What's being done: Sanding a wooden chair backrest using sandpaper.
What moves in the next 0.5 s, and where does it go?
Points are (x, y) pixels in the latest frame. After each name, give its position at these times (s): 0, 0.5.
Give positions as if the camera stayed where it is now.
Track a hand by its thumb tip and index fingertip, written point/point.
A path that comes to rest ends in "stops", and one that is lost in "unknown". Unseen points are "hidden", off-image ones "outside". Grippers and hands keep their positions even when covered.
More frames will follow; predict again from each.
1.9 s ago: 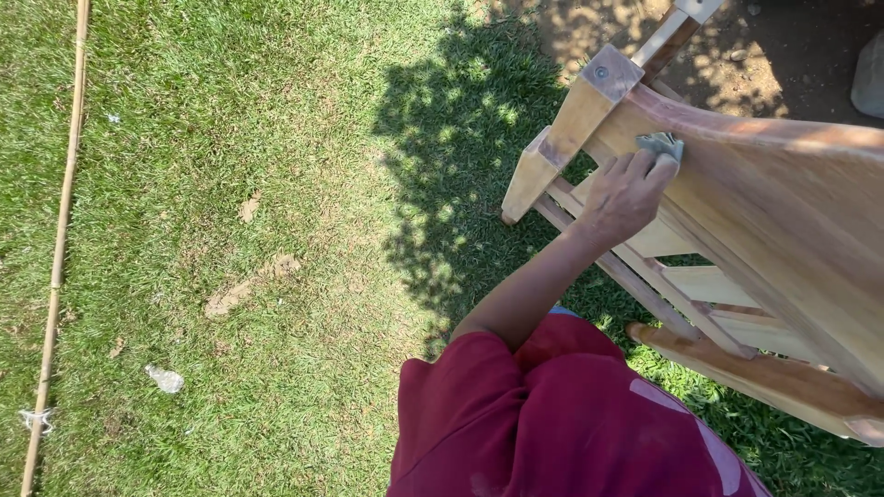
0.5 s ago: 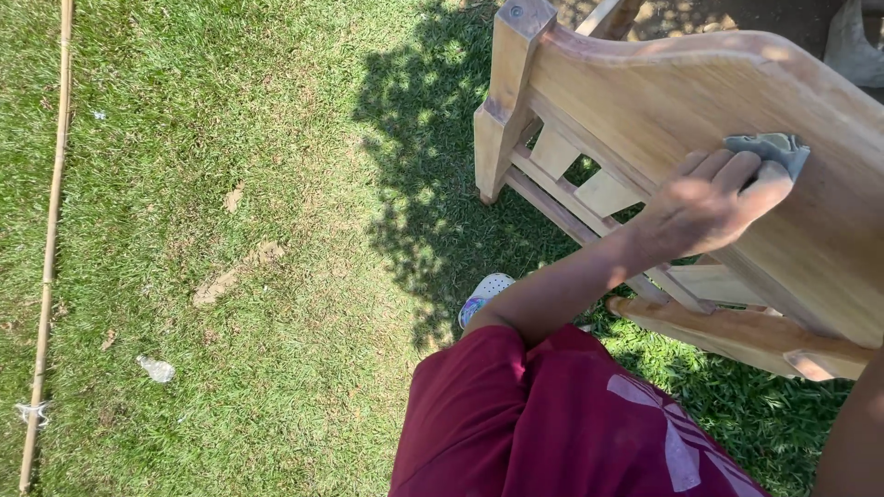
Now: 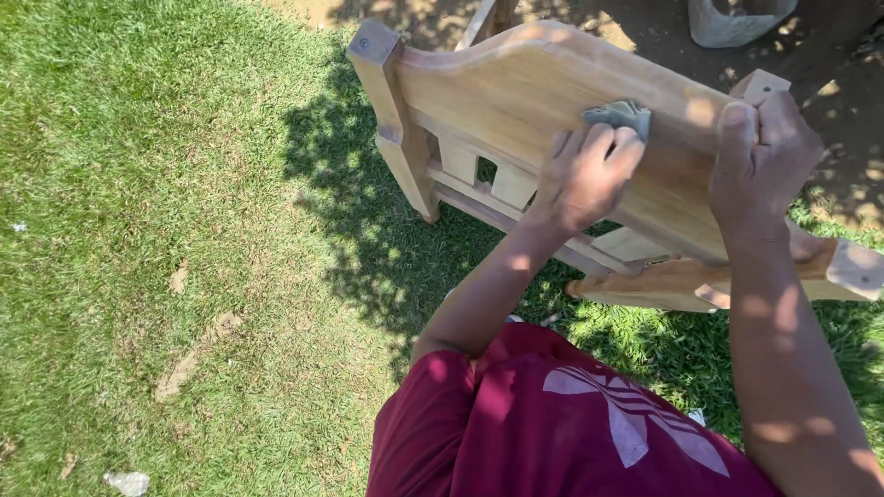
folded gray sandpaper: (619, 120) (582, 118)
left hand: (623, 154)/(631, 137) (590, 145)/(590, 130)
right hand: (744, 109)/(741, 142) (699, 117)/(698, 136)

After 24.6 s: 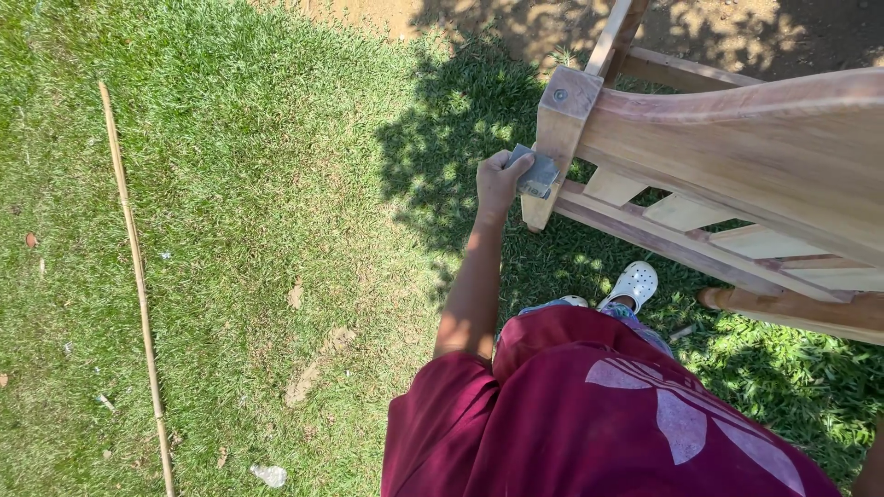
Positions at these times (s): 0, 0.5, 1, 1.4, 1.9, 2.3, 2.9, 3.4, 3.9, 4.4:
folded gray sandpaper: (535, 171) (537, 175) (509, 202) (560, 241) (597, 272) (609, 235) (491, 232) (478, 192) (498, 228) (583, 251)
left hand: (531, 153)/(531, 160) (538, 162)/(530, 170) (508, 193)/(500, 197) (558, 228)/(553, 226) (591, 257)/(590, 266) (602, 224)/(604, 222) (487, 227)/(491, 223) (440, 218)/(399, 160) (478, 222)/(480, 216) (554, 237)/(556, 234)

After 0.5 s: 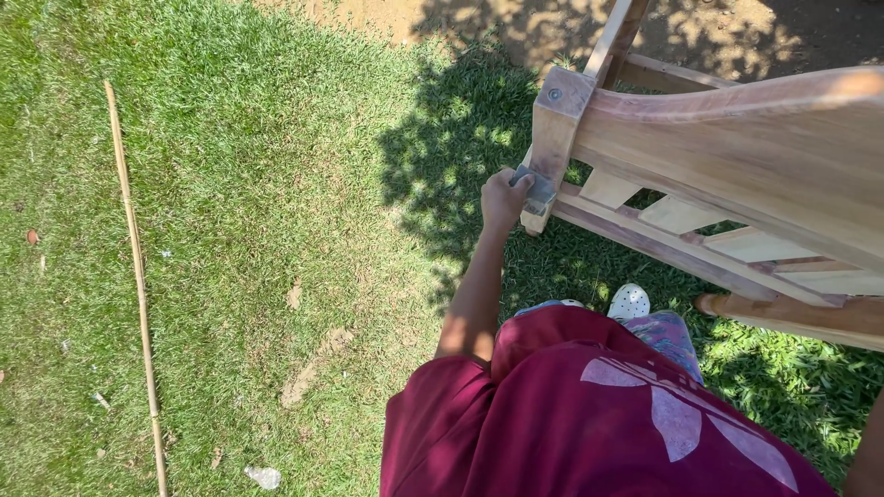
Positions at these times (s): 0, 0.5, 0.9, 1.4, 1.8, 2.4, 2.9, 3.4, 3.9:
folded gray sandpaper: (533, 189) (505, 215) (554, 253) (590, 284) (600, 247) (486, 243) (474, 204) (493, 239) (576, 263)
left hand: (534, 176)/(526, 184) (505, 206)/(497, 210) (553, 241)/(548, 239) (584, 269)/(583, 277) (593, 236)/(596, 235) (483, 237)/(487, 234) (437, 228)/(398, 172) (474, 233)/(476, 227) (547, 249)/(550, 246)

